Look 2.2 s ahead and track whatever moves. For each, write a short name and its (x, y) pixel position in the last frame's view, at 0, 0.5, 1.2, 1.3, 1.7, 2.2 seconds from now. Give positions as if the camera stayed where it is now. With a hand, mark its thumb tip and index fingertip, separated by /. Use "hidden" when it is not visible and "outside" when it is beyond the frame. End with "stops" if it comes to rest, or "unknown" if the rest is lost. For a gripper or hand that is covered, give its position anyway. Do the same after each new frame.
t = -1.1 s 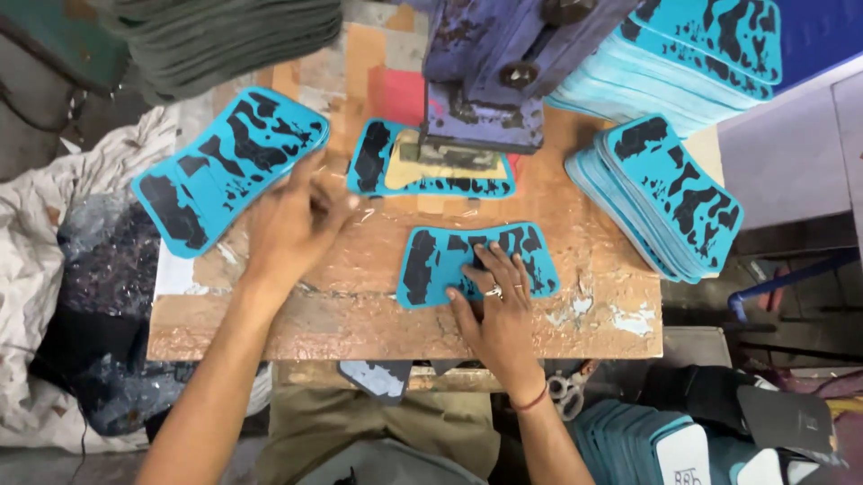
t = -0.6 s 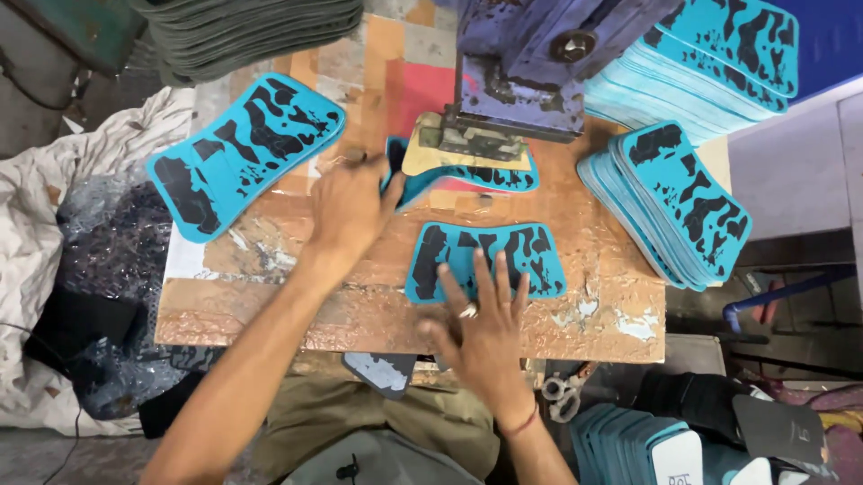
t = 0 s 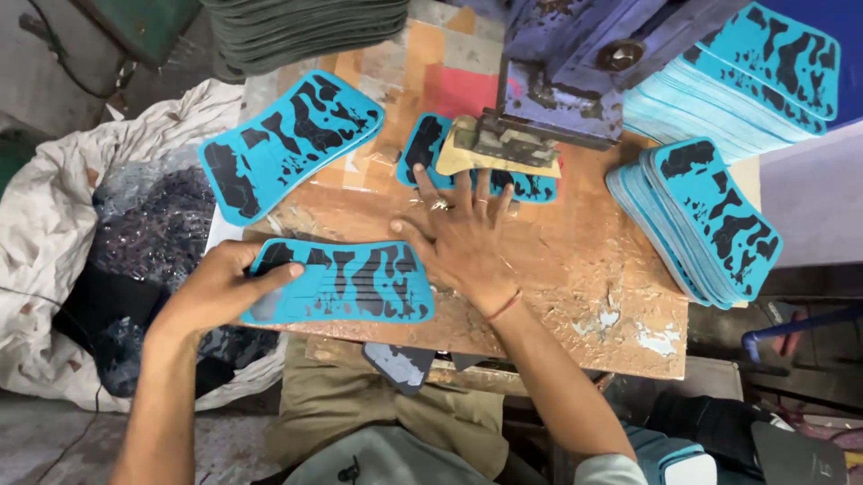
blue sheet with black pattern: (340, 282) (339, 280) (299, 198) (291, 143) (291, 139) (302, 143)
blue sheet with black pattern: (715, 217) (715, 217) (715, 217) (714, 211) (615, 272) (504, 269)
left hand: (297, 276)/(291, 280) (301, 275)/(291, 278) (259, 206)/(254, 184) (250, 157)/(237, 131) (235, 152)/(193, 109) (414, 189)/(392, 139)
right hand: (396, 226)/(418, 169) (445, 283)/(460, 233) (612, 252)/(662, 215) (661, 225)/(735, 186) (592, 290)/(604, 256) (463, 303)/(485, 261)

